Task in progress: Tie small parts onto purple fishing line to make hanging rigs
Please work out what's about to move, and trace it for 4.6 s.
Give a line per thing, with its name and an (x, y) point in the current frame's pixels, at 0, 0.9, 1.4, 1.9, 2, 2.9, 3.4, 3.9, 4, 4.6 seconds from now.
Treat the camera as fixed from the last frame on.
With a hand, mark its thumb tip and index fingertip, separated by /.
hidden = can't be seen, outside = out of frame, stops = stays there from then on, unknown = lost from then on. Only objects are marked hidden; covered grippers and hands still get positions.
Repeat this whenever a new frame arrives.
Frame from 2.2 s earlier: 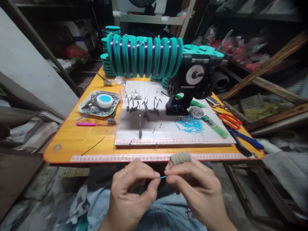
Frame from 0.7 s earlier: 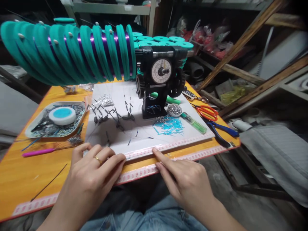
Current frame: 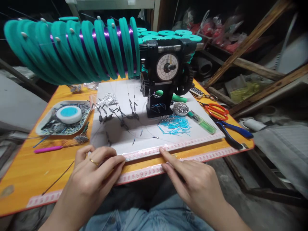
small blue tube: hidden hidden (122, 191) (117, 198) (118, 199) (108, 202) (112, 202) (115, 202) (115, 201) (111, 205)
fishing line rig with dark sinker: (109, 142) (105, 149) (98, 162) (103, 159) (102, 158) (105, 163) (107, 165) (112, 159) (116, 158) (104, 165)
left hand: (119, 162)/(124, 160) (115, 171)/(122, 171) (111, 192)/(117, 194) (119, 196)/(114, 190) (118, 196)/(112, 192) (109, 203)/(106, 191) (110, 210)/(113, 217) (113, 210)/(113, 217) (114, 208)/(113, 215) (111, 207)/(111, 214)
right hand: (168, 165)/(162, 147) (159, 179)/(156, 156) (132, 193)/(123, 195) (129, 200)/(117, 204) (128, 199)/(116, 204) (116, 198)/(106, 207) (117, 204)/(104, 213) (190, 154)/(197, 136) (184, 155)/(191, 137) (196, 210)/(195, 214)

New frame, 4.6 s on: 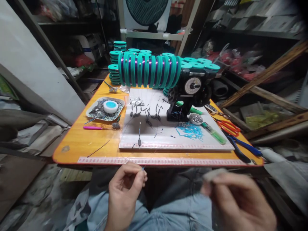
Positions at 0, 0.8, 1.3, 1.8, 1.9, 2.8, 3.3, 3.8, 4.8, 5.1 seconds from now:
small blue tube: (143, 169) (166, 165) (162, 162) (158, 159) (160, 159) (164, 163) (176, 169) hidden hidden hidden
fishing line rig with dark sinker: (140, 142) (159, 138) (146, 138) (152, 138) (156, 138) (155, 140) (160, 141) (153, 142) (163, 136) (162, 133)
purple line strand: hidden (173, 128) (173, 114) (170, 124) (170, 126) (175, 124) (179, 131) (178, 121) (179, 116) (180, 115)
left hand: (144, 169)/(143, 175) (168, 164)/(162, 171) (149, 160)/(155, 163) (158, 160)/(158, 168) (160, 161)/(159, 168) (164, 164)/(165, 170) (179, 167)/(179, 171) (157, 166)/(167, 168) (158, 160)/(163, 167) (166, 166)/(166, 174)
right hand: (208, 180)/(207, 180) (188, 173)/(182, 163) (161, 150)/(152, 153) (165, 159)/(163, 159) (161, 166)/(160, 165) (178, 154)/(171, 151) (197, 179)/(183, 175) (174, 162)/(164, 162) (166, 153)/(161, 159) (170, 151)/(165, 152)

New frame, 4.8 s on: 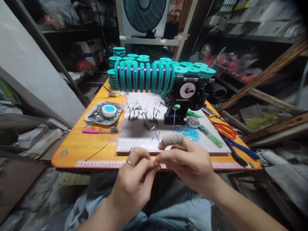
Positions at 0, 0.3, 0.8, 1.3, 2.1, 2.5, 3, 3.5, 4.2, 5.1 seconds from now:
fishing line rig with dark sinker: (158, 140) (158, 138) (160, 136) (162, 144) (163, 144) (161, 138) (162, 145) (162, 138) (163, 135) (162, 135)
purple line strand: (174, 121) (174, 120) (176, 119) (173, 130) (173, 129) (176, 120) (173, 129) (176, 121) stops
left hand: (154, 164)/(158, 171) (161, 170)/(162, 178) (158, 170)/(163, 175) (164, 169)/(158, 179) (164, 168)/(160, 181) (159, 173)/(167, 177) (164, 168)/(159, 182) (162, 173)/(165, 181) (161, 175)/(169, 180) (162, 177)/(171, 177)
right hand: (160, 158)/(156, 163) (165, 155)/(159, 156) (161, 157)/(157, 161) (162, 180)/(163, 176) (164, 177)/(165, 178) (164, 161)/(160, 166) (164, 180)/(166, 181) (169, 160)/(163, 162) (165, 156)/(160, 159) (160, 154)/(156, 159)

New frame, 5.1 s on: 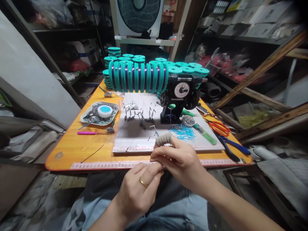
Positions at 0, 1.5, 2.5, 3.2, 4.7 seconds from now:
fishing line rig with dark sinker: (157, 134) (155, 144) (160, 142) (145, 148) (156, 143)
purple line strand: (171, 120) (170, 137) stops
left hand: (158, 176)/(166, 175) (167, 174)/(173, 178) (164, 174)/(166, 178) (166, 174)/(167, 179) (167, 174)/(169, 177)
right hand: (155, 153)/(151, 158) (180, 182)/(183, 172) (177, 185)/(178, 182) (176, 183)/(176, 175) (178, 175)/(171, 173)

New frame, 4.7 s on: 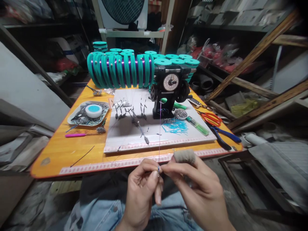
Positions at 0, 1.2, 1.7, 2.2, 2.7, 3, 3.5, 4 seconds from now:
fishing line rig with dark sinker: (146, 139) (138, 145) stops
left hand: (158, 171)/(161, 173) (158, 170)/(158, 173) (159, 169)/(159, 168) (157, 168)/(160, 169) (157, 168)/(158, 172) (156, 168)/(157, 170) (155, 167)/(156, 166) (157, 167)/(157, 165)
right hand: (169, 170)/(161, 169) (161, 182)/(161, 188) (158, 179)/(160, 183) (159, 181)/(160, 183) (160, 175)/(161, 176) (160, 178)/(157, 183) (157, 180)/(158, 185) (153, 183)/(155, 185)

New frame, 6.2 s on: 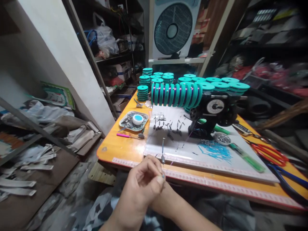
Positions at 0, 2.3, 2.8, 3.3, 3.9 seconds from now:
pliers with blue and black handles: (288, 182) (288, 182) (290, 178) outside (178, 212)
small blue tube: (163, 176) hidden hidden (158, 184) (161, 188)
right hand: (142, 191)/(141, 193) (178, 157)/(169, 157) (275, 178)/(285, 158) (304, 198)/(303, 180) (178, 212)/(172, 191)

